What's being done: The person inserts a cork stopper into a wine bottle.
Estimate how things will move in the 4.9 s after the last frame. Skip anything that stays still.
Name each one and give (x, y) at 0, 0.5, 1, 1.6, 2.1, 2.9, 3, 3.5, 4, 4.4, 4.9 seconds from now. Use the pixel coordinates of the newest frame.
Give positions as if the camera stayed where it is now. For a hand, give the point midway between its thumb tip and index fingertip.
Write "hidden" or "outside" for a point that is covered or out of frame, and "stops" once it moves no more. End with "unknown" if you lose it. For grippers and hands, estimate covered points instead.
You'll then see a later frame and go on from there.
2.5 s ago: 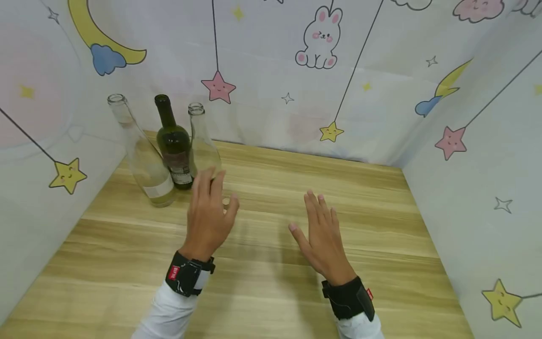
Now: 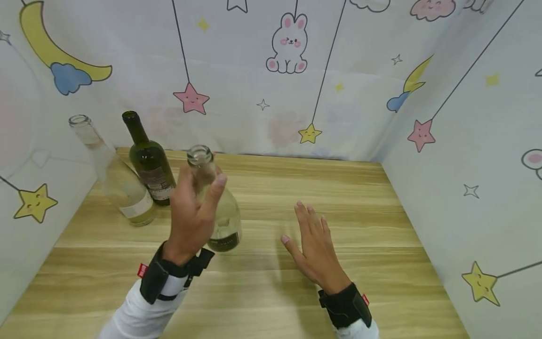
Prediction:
clear bottle with black label: (228, 222) (255, 249) (257, 245) (253, 248) stops
tan cork stopper: (209, 214) (209, 214) (209, 214) (209, 214) (209, 214) (210, 212) (212, 212) (256, 203) (287, 198) (269, 191) (255, 199)
right hand: (285, 220) (283, 221) (278, 221) (259, 217) (220, 210) (209, 212) (211, 211) (251, 206) (283, 197) (271, 193) (259, 200)

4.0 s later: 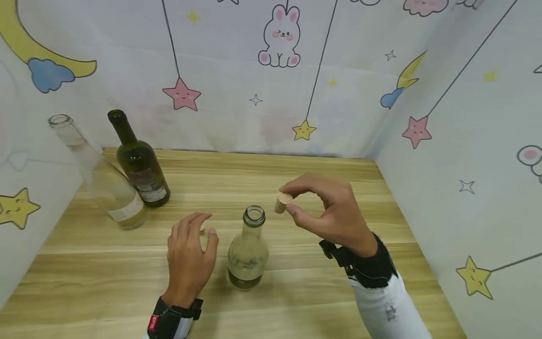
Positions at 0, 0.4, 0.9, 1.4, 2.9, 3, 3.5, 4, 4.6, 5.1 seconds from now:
tan cork stopper: (283, 202) (264, 199) (241, 207) (242, 210) (248, 214) (250, 214) (252, 211) (254, 209) (257, 209) (260, 205)
left hand: (208, 221) (212, 223) (214, 224) (218, 221) (258, 237) (258, 237) (257, 237) (257, 233) (259, 237) (255, 234)
right hand: (278, 199) (266, 196) (254, 202) (251, 207) (241, 217) (241, 217) (240, 218) (232, 224) stops

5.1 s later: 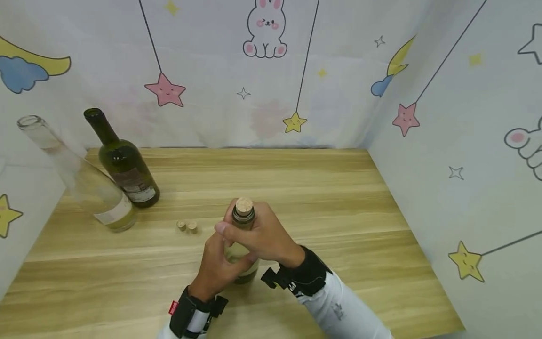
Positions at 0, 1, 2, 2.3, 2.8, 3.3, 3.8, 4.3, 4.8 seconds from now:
clear bottle with black label: (240, 250) (369, 182) (382, 172) stops
tan cork stopper: (244, 205) (407, 136) (423, 126) stops
left hand: (246, 232) (214, 226) (199, 221) (196, 220) (152, 208) (88, 181) (88, 166) (91, 166) (97, 170)
right hand: (220, 227) (369, 148) (389, 136) (386, 140) (392, 178) (328, 207) (321, 213) stops

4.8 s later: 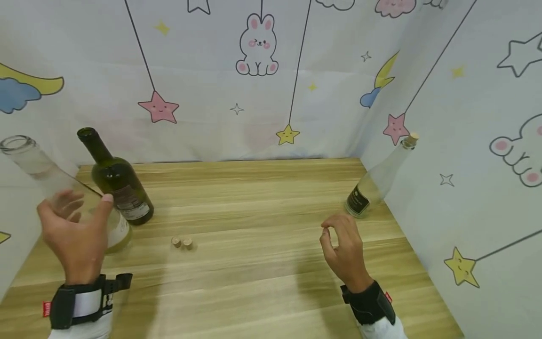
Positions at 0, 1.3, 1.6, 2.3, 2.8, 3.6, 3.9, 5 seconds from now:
clear bottle with white label: (75, 199) (255, 262) (269, 269) (272, 272) (267, 275) stops
tan cork stopper: (188, 244) (188, 244) (188, 244) (188, 244) (187, 242) (187, 239) (191, 240) (296, 211)
left hand: (92, 192) (262, 255) (275, 264) (275, 265) (203, 248) (180, 242) (178, 243) (223, 244)
right hand: (320, 226) (293, 227) (288, 228) (262, 222) (208, 231) (185, 238) (187, 238) (289, 208)

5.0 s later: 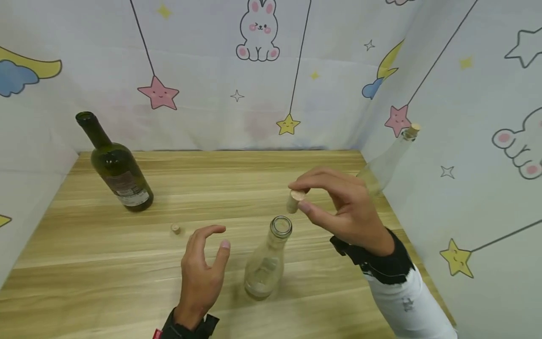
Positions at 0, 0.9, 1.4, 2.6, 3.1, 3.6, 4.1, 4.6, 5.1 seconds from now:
clear bottle with white label: (266, 263) (266, 263) (270, 259) (269, 263) (270, 263) (278, 262) (370, 219) (400, 204) (394, 200)
tan cork stopper: (295, 200) (285, 221) hidden (284, 222) (283, 223) (303, 216) (429, 170) (455, 153) (446, 151)
left hand: (222, 232) (245, 234) (277, 247) (278, 248) (277, 251) (272, 253) (261, 243) (255, 240) (253, 240)
right hand: (288, 197) (277, 215) unknown

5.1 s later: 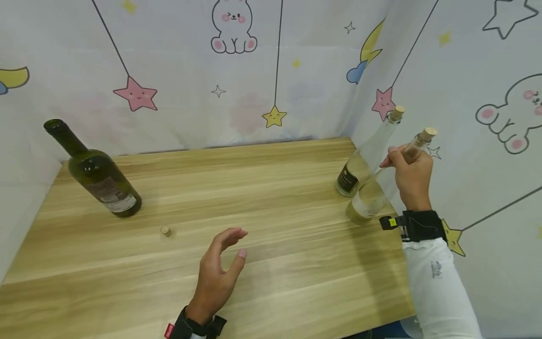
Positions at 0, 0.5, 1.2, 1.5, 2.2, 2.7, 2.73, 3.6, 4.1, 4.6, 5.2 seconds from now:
dark green wine bottle: (97, 173) (97, 173) (97, 173) (97, 173) (96, 173) (94, 173) (94, 173) (108, 204) (184, 240) (234, 248) (253, 258)
left hand: (239, 237) (233, 237) (139, 212) (100, 194) (92, 164) (92, 163) (93, 163) (113, 195) (188, 230) (238, 244) (257, 252)
right hand: (383, 153) (382, 154) (425, 215) (373, 220) (354, 222) (343, 224) (343, 224) (329, 227) (325, 228) (318, 231) (309, 233)

